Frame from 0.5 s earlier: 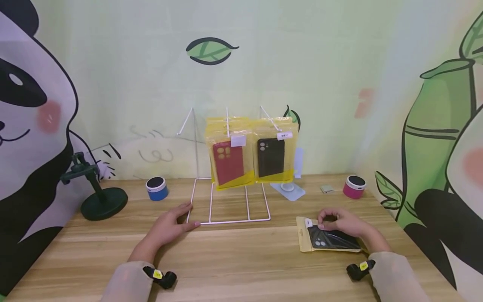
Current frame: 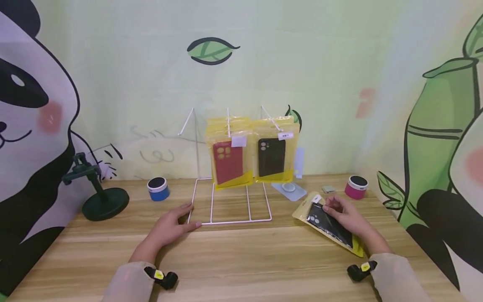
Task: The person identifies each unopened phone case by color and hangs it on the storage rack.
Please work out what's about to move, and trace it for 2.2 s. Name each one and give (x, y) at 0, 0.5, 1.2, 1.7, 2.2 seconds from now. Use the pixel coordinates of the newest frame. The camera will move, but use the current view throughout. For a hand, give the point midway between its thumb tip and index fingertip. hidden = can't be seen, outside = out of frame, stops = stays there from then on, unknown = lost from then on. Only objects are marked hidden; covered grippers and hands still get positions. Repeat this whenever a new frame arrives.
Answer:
black phone case in yellow packaging: (330, 225) (329, 196) (289, 167) (287, 166) hidden
right hand: (315, 202) (325, 179) (290, 151) (288, 151) unknown

